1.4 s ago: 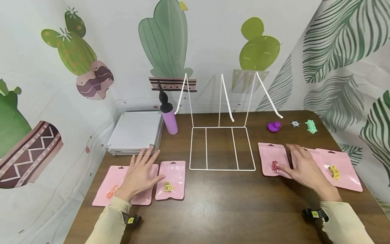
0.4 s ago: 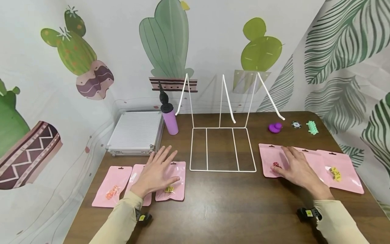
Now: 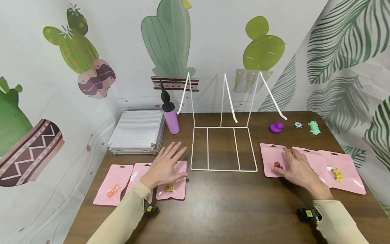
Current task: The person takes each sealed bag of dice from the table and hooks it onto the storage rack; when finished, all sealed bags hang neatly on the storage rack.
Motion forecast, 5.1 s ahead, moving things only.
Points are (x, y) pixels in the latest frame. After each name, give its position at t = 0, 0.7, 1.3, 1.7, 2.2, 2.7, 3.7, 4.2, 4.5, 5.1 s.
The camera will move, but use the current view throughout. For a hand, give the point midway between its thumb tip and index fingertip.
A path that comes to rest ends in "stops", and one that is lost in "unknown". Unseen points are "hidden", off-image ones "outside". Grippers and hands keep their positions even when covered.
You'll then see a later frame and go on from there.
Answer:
pink bag of red dice: (276, 161) (273, 161) (273, 160) (273, 161) (276, 158) (283, 153) (300, 150) (305, 151) (298, 147) (292, 143)
left hand: (187, 161) (197, 159) stops
right hand: (279, 158) (280, 162) (280, 158) (281, 158) (284, 156) (291, 152) (310, 151) (320, 151) (314, 147) (303, 143)

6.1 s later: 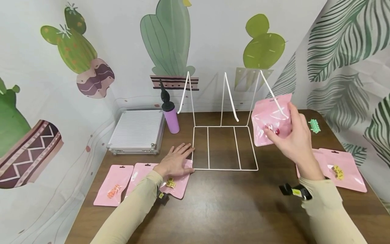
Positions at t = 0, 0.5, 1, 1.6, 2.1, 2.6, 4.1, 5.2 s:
pink bag of red dice: (272, 121) (257, 93) (257, 92) (256, 88) stops
pink bag of red dice: (317, 164) (317, 164) (317, 164) (317, 164) (317, 164) (317, 164) (311, 163) (307, 163)
right hand: (278, 116) (263, 90) (262, 90) (262, 99) (266, 118) (281, 135) (315, 162) (317, 160)

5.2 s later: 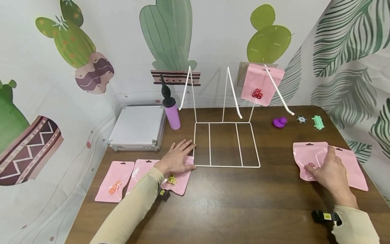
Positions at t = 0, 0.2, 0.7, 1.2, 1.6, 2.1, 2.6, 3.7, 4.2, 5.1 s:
pink bag of red dice: (311, 161) (311, 161) (309, 159) (302, 159) (295, 161) (300, 160) (307, 155) (300, 139) (290, 135) (275, 115)
right hand: (321, 157) (320, 156) (318, 153) (310, 152) (302, 155) (307, 155) (315, 151) (309, 132) (297, 128) (284, 108)

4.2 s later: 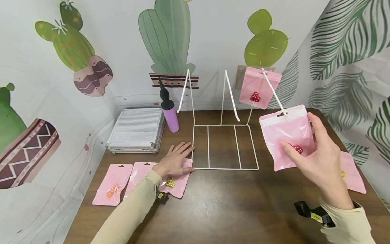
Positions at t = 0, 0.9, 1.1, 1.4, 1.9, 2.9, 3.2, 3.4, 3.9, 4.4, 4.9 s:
pink bag of red dice: (288, 138) (273, 117) (265, 102) (261, 92) stops
pink bag of yellow dice: (349, 171) (349, 171) (349, 171) (349, 171) (349, 171) (349, 171) (349, 171) (349, 171) (340, 170) (339, 168) (336, 168)
right hand: (295, 130) (282, 111) (273, 96) (269, 86) (267, 86) (295, 114) (310, 128) (319, 137) (337, 152) (345, 158) (345, 162)

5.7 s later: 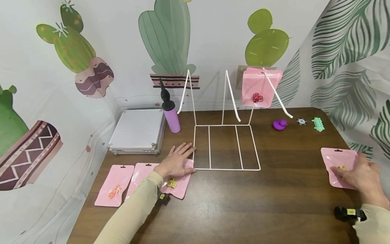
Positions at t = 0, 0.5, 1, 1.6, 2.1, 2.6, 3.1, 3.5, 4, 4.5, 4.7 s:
pink bag of yellow dice: (341, 168) (342, 168) (342, 168) (338, 163) (321, 156) (298, 155) (278, 156) (269, 154) (261, 151) (250, 142) (248, 139)
right hand: (351, 163) (351, 163) (353, 161) (346, 154) (328, 147) (304, 146) (282, 147) (274, 148) (266, 144) (258, 134) (255, 131)

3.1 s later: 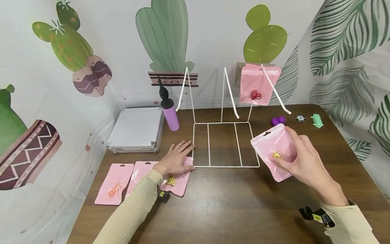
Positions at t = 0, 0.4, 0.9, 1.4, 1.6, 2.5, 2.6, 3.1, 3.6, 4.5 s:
pink bag of yellow dice: (276, 152) (268, 151) (260, 148) (249, 139) (246, 136) (240, 129) (236, 124) (225, 92) (226, 91) (226, 88)
right hand: (280, 144) (272, 145) (264, 141) (257, 131) (254, 128) (244, 122) (242, 115) (231, 84) (231, 84) (241, 119)

